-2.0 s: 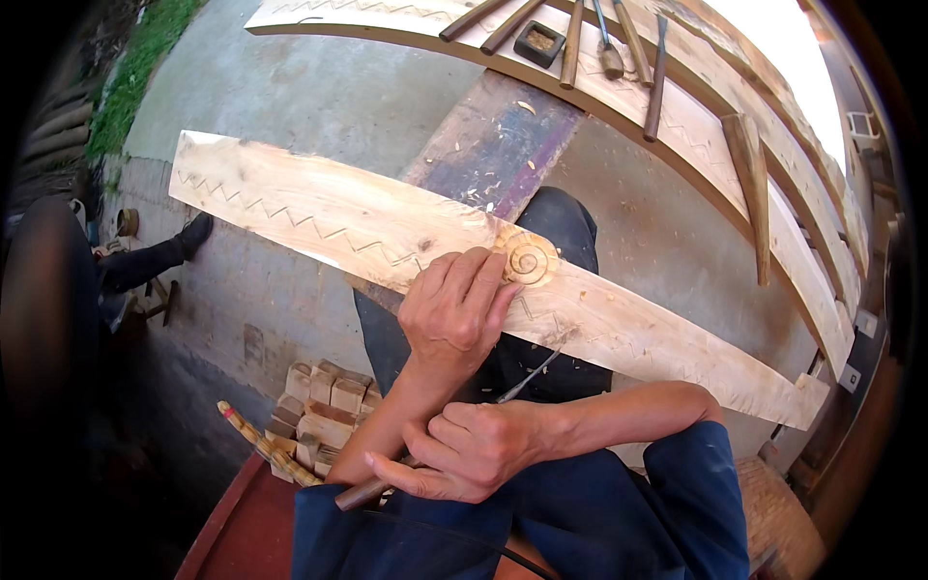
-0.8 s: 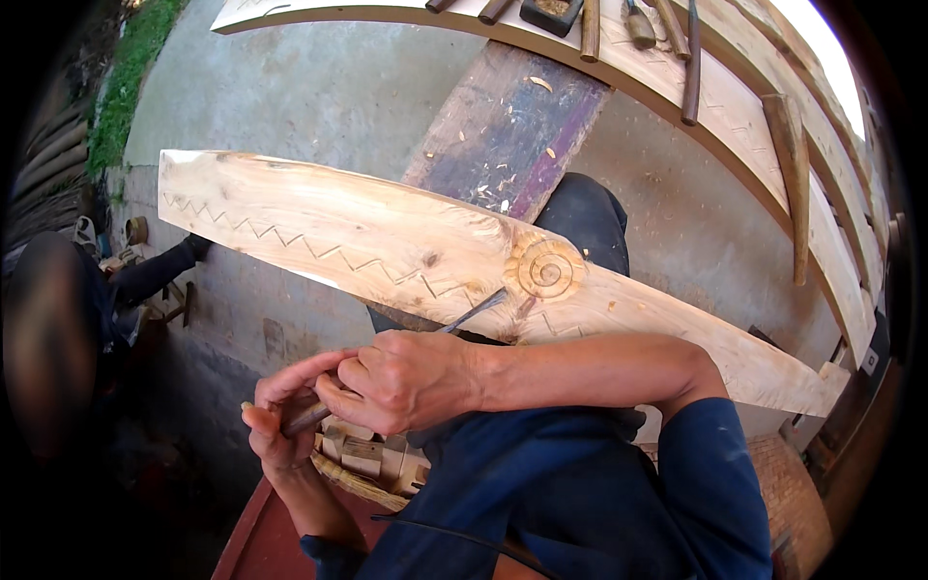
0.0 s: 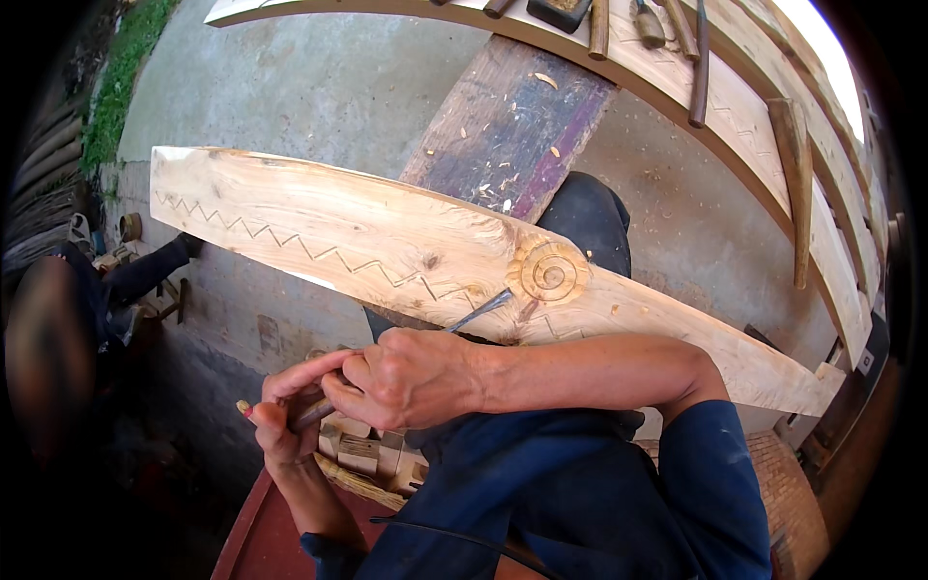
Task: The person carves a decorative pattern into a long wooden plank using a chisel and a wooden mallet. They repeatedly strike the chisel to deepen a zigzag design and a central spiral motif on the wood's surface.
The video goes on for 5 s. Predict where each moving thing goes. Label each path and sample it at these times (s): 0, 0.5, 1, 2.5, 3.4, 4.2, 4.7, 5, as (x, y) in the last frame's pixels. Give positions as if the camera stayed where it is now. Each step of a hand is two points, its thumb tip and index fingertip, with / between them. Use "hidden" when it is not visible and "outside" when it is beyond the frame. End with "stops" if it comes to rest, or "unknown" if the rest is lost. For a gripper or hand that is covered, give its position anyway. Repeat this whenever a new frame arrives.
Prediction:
left hand: (245, 415)/(342, 354) (237, 403)/(341, 349) (249, 405)/(348, 341) (256, 425)/(341, 349) (265, 420)/(340, 351) (262, 440)/(336, 359) (269, 424)/(339, 355) (275, 417)/(341, 351)

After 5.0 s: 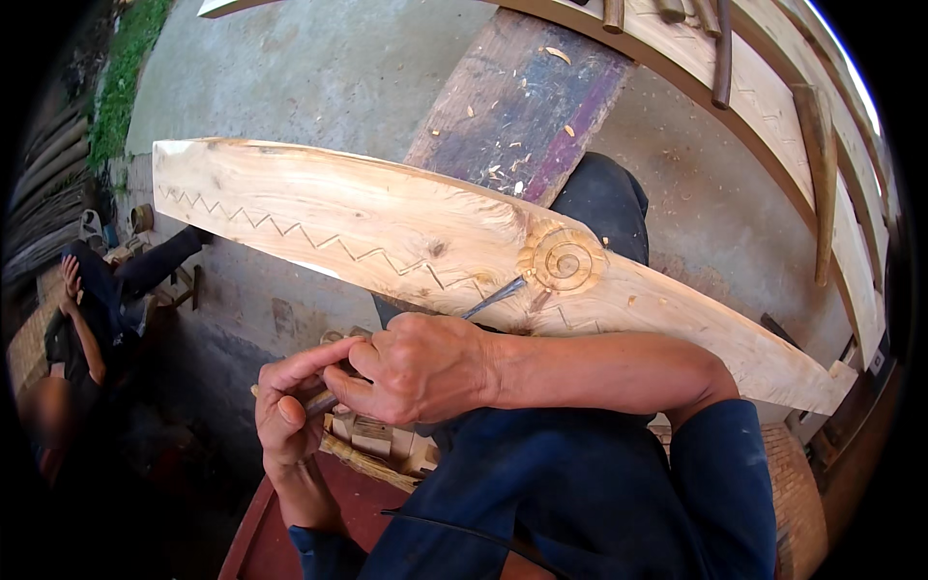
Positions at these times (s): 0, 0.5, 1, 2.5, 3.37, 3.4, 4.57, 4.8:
left hand: (277, 412)/(348, 339) (287, 412)/(357, 340) (285, 441)/(345, 353) (290, 445)/(349, 352) (290, 420)/(343, 345) (289, 419)/(343, 345) (287, 430)/(342, 352) (294, 421)/(351, 355)

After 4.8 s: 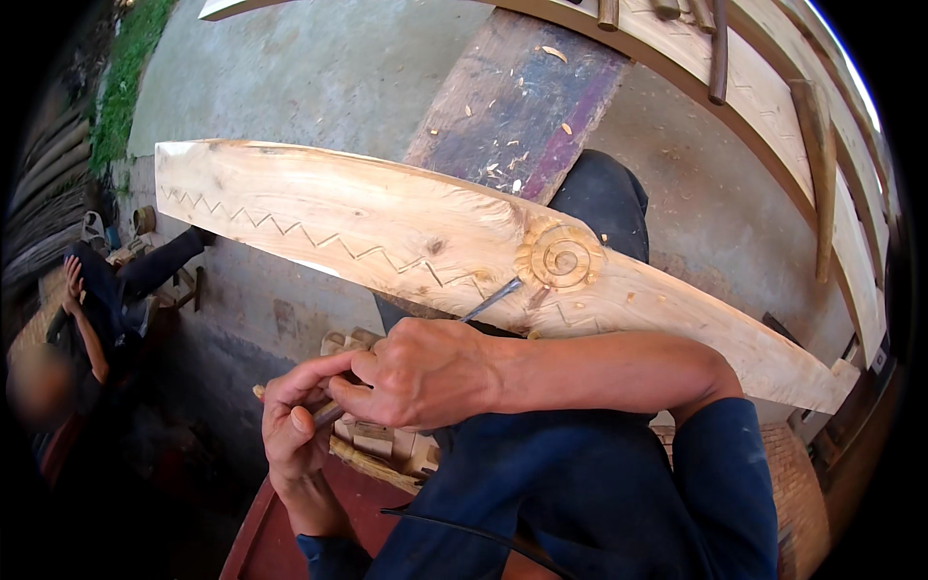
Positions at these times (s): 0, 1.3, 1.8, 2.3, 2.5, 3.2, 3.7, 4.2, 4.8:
wooden-handled chisel: (416, 354) (431, 345) (418, 361) (416, 356) (415, 352) (423, 334) (421, 350) (420, 337) (414, 335)
left hand: (293, 417)/(351, 354) (308, 386)/(366, 343) (309, 449)/(350, 366) (311, 437)/(348, 357) (307, 434)/(346, 354) (316, 391)/(356, 331) (307, 424)/(357, 351) (301, 404)/(348, 335) (265, 417)/(345, 334)
right hand: (371, 394)/(344, 375) (383, 383)/(358, 364) (375, 401)/(351, 384) (373, 395)/(347, 377) (370, 395)/(344, 374) (370, 374)/(349, 353) (372, 385)/(352, 363) (369, 375)/(349, 351) (364, 379)/(340, 354)

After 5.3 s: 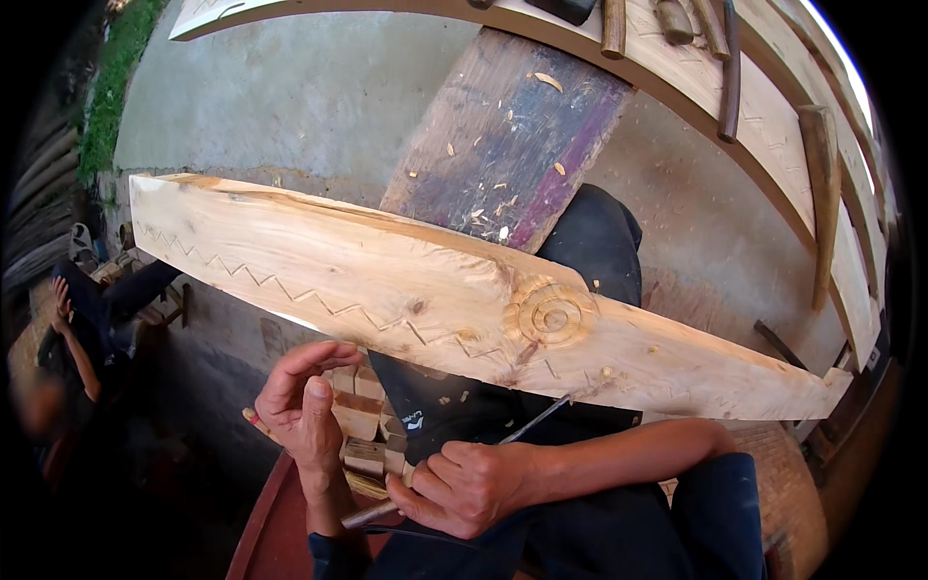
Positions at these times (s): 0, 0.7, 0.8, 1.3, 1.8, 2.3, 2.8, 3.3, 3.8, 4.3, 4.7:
wooden-handled chisel: (457, 467) (527, 515) (527, 510) (557, 517) hidden hidden (451, 434) (430, 419) (436, 417) (423, 413) (421, 412)
long plank with carved spiral and zigzag: (500, 315) (487, 290) (489, 294) (498, 283) (498, 309) stops
left hand: (318, 385)/(331, 344) (569, 430)/(574, 407) (585, 417)/(585, 382) (648, 410)/(681, 347) (545, 397)/(542, 390) (524, 386)/(521, 376) (360, 518)/(364, 445) (374, 494)/(375, 450) (336, 510)/(381, 445) (302, 508)/(357, 425) (303, 506)/(358, 418)
right hand: (417, 493)/(397, 475) (495, 522)/(500, 508) (499, 515)/(497, 509) (525, 516)/(538, 511) unknown

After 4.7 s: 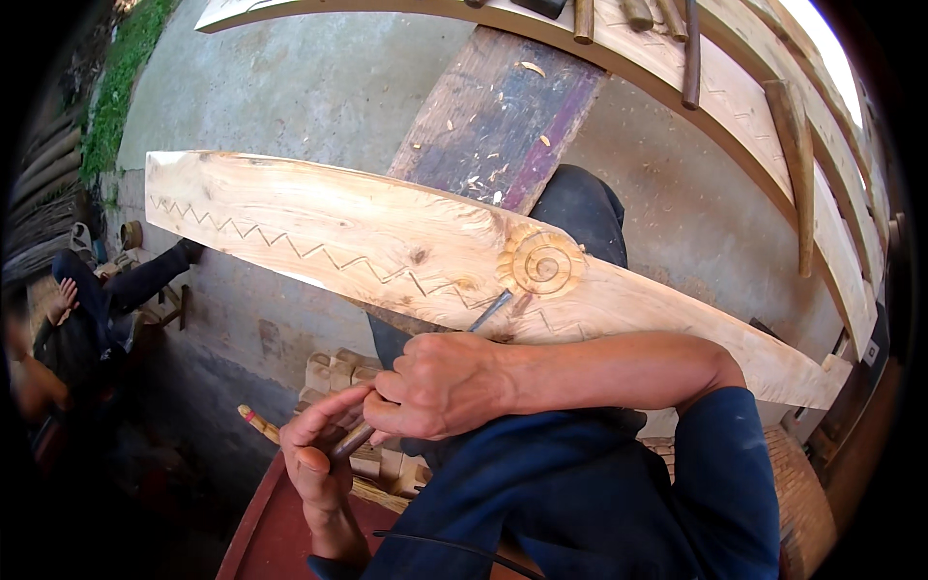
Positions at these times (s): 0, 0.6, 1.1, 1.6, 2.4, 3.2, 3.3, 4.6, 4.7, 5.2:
wooden-handled chisel: (420, 376) (414, 380) (415, 379) (418, 378) (409, 379) (436, 394) (437, 394) (429, 394) stops
left hand: (297, 463)/(358, 386) (212, 472)/(287, 379) (244, 504)/(318, 387) (241, 509)/(314, 382) (220, 517)/(276, 393) (334, 504)/(380, 405) (332, 502)/(380, 404) (312, 493)/(373, 408) stops
right hand: (385, 430)/(395, 400) (384, 428)/(394, 392) (383, 429)/(394, 394) (386, 430)/(403, 396) (386, 431)/(406, 392) (414, 448)/(428, 419) (414, 449)/(428, 418) (404, 448)/(424, 417) stops

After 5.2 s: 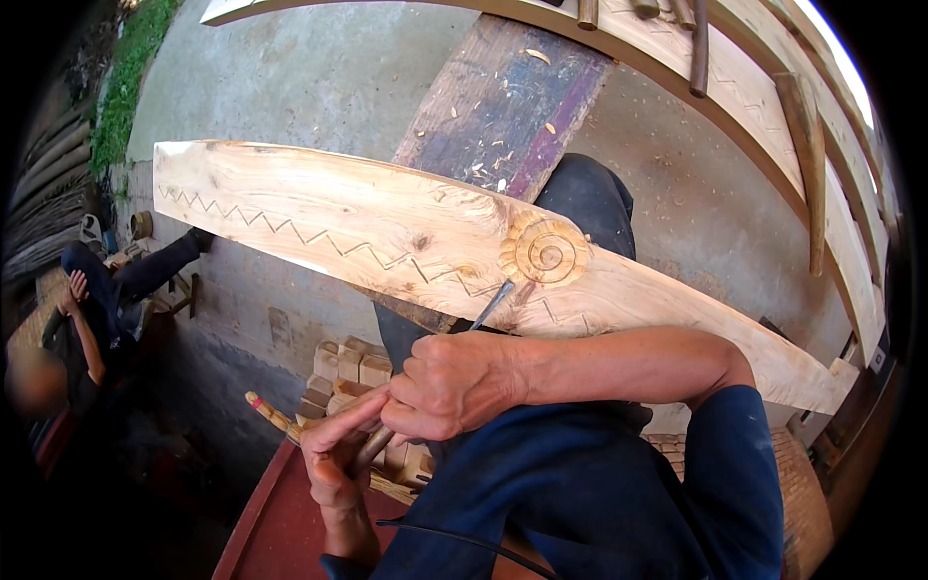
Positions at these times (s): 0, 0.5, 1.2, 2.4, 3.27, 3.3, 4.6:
wooden-handled chisel: (431, 378) (428, 375) (418, 366) (424, 376) (412, 366) (412, 366) (443, 389)
left hand: (310, 478)/(375, 391) (293, 472)/(370, 390) (268, 437)/(364, 375) (300, 471)/(369, 389) (279, 442)/(356, 369) (280, 441)/(356, 369) (340, 474)/(394, 395)
right hand: (405, 433)/(425, 402) (397, 433)/(413, 399) (388, 417)/(406, 388) (390, 427)/(415, 397) (382, 407)/(396, 381) (382, 404)/(396, 379) (419, 452)/(441, 410)

